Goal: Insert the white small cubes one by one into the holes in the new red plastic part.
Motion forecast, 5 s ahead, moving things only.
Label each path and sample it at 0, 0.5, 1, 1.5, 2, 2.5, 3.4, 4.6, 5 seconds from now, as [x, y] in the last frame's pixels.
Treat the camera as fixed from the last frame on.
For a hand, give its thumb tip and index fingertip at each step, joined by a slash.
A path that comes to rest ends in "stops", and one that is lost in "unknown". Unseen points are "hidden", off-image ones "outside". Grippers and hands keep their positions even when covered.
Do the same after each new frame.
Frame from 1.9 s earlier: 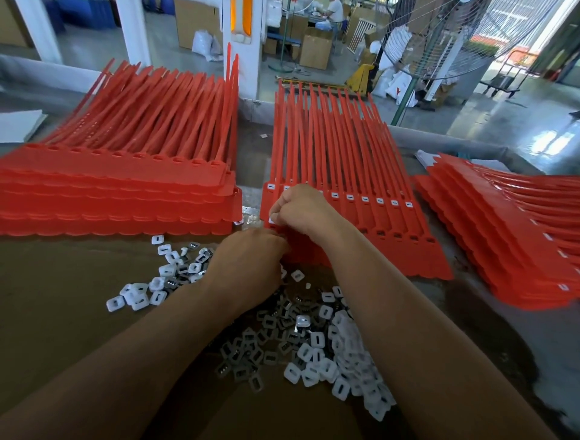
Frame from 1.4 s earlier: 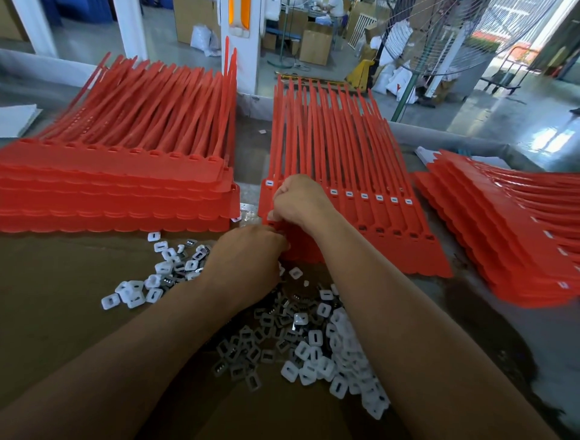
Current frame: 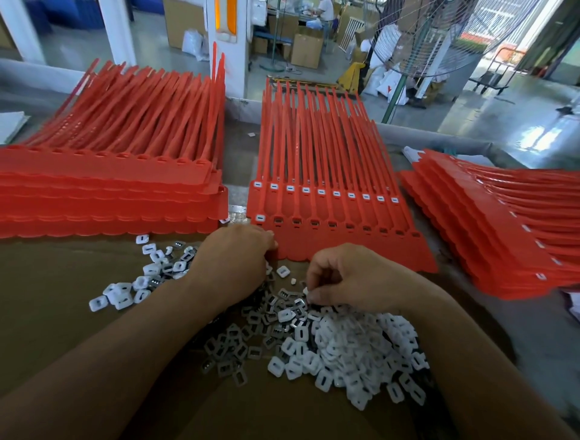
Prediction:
small white slotted cube: [306, 292] [318, 272] [303, 230] [278, 216] [276, 219] [276, 221] [280, 220] stops
small white slotted cube: hidden hidden hidden hidden hidden hidden [335, 306] [341, 260] [314, 226]
left hand: [262, 241]/[285, 227] [264, 239]/[286, 226] [262, 240]/[283, 232] [259, 245]/[278, 236] [259, 244]/[277, 236] [260, 245]/[278, 237] [261, 241]/[286, 226] [262, 244]/[284, 232] [259, 243]/[282, 234]
right hand: [299, 296]/[306, 293] [308, 274]/[308, 266] [299, 228]/[295, 225] [274, 214]/[267, 213] [271, 215]/[274, 205] [271, 215]/[275, 209] [331, 313]/[326, 304] [337, 259]/[337, 260] [310, 221]/[308, 222]

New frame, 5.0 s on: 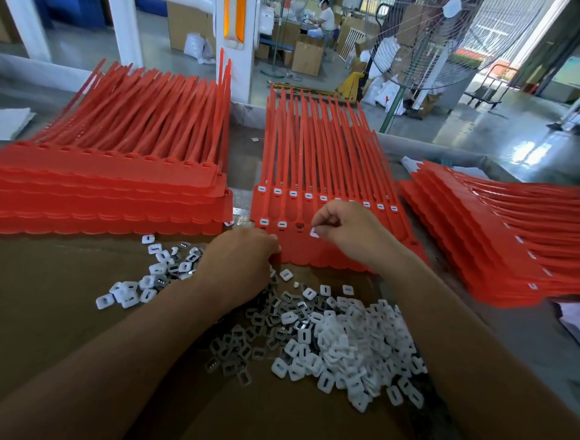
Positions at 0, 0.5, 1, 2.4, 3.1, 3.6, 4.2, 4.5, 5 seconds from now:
small white slotted cube: [314, 232] [298, 226] stops
small white slotted cube: hidden hidden hidden [348, 292] [349, 295] [354, 274] [343, 264] [331, 239] [317, 229]
right hand: [310, 227]/[309, 228] [295, 222]/[291, 223] [290, 225]/[296, 216] [349, 303]/[342, 291] [341, 305]/[339, 293] [346, 280]/[342, 273] [339, 267]/[336, 262] [329, 237]/[325, 233] [313, 227]/[308, 224]

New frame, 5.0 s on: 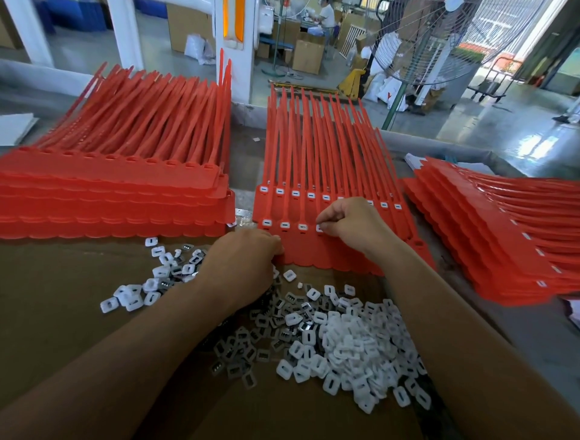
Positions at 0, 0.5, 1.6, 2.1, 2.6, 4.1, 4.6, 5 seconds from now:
small white slotted cube: hidden hidden hidden hidden [354, 302] [333, 221] [337, 232] [336, 233]
right hand: [317, 225]/[311, 223] [321, 226]/[309, 218] [314, 224]/[310, 222] [351, 286]/[350, 280] [350, 313]/[344, 301] [331, 216]/[327, 219] [335, 229]/[330, 229] [331, 233]/[333, 216]

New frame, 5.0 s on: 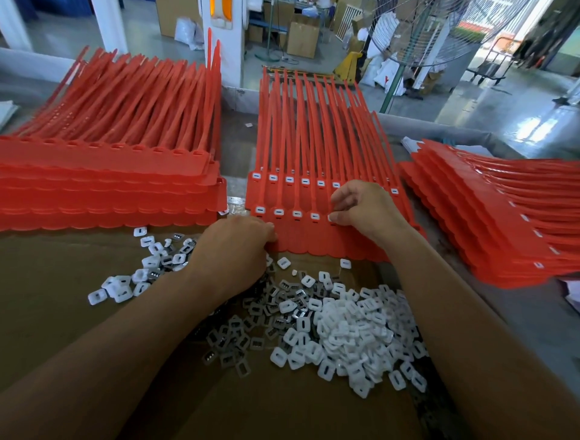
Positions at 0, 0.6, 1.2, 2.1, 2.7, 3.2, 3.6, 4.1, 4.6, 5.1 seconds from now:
small white slotted cube: hidden hidden hidden [370, 261] [360, 229] [352, 220] stops
right hand: [326, 218]/[328, 200] [325, 215]/[330, 204] [346, 240]/[340, 220] [362, 259]/[367, 260] [351, 233]/[353, 225] [350, 215]/[347, 213] [345, 217]/[345, 216] [344, 219]/[351, 210] [343, 216]/[354, 213] [358, 224]/[348, 216]

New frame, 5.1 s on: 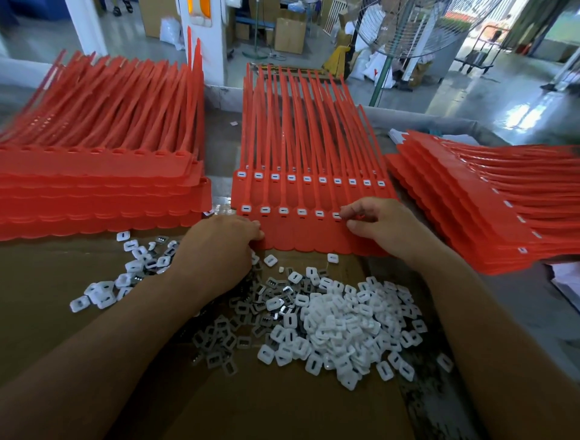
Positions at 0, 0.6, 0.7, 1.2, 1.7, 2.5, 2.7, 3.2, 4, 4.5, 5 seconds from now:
small white slotted cube: hidden [362, 285] [362, 289] [358, 253] [374, 216] [351, 218] stops
small white slotted cube: hidden hidden hidden hidden hidden hidden hidden hidden hidden [375, 287] [366, 257]
right hand: [344, 220]/[335, 213] [358, 290]/[353, 279] [353, 293]/[351, 283] [349, 249]/[346, 247] [370, 213]/[365, 207] [347, 215]/[347, 215] [346, 216]/[349, 205] [345, 217]/[352, 209] [357, 242]/[355, 231] [364, 294]/[365, 282] [363, 257]/[361, 253]

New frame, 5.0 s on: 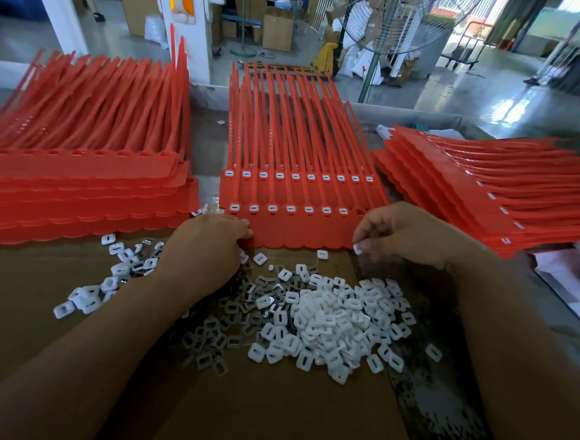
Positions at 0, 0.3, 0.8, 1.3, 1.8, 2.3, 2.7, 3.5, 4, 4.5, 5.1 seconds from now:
small white slotted cube: [358, 249] [366, 211] [359, 213] stops
small white slotted cube: hidden hidden hidden hidden hidden hidden hidden [377, 274] [383, 224] [379, 212] [375, 213]
right hand: [355, 250]/[353, 246] [366, 206]/[362, 206] [356, 208]/[355, 210] [353, 213]/[356, 205] [354, 211]/[359, 205] [360, 217]/[350, 204] [363, 243]/[359, 236] [370, 282]/[372, 271] [379, 224]/[375, 220] [376, 211]/[371, 205] [371, 213]/[366, 201]

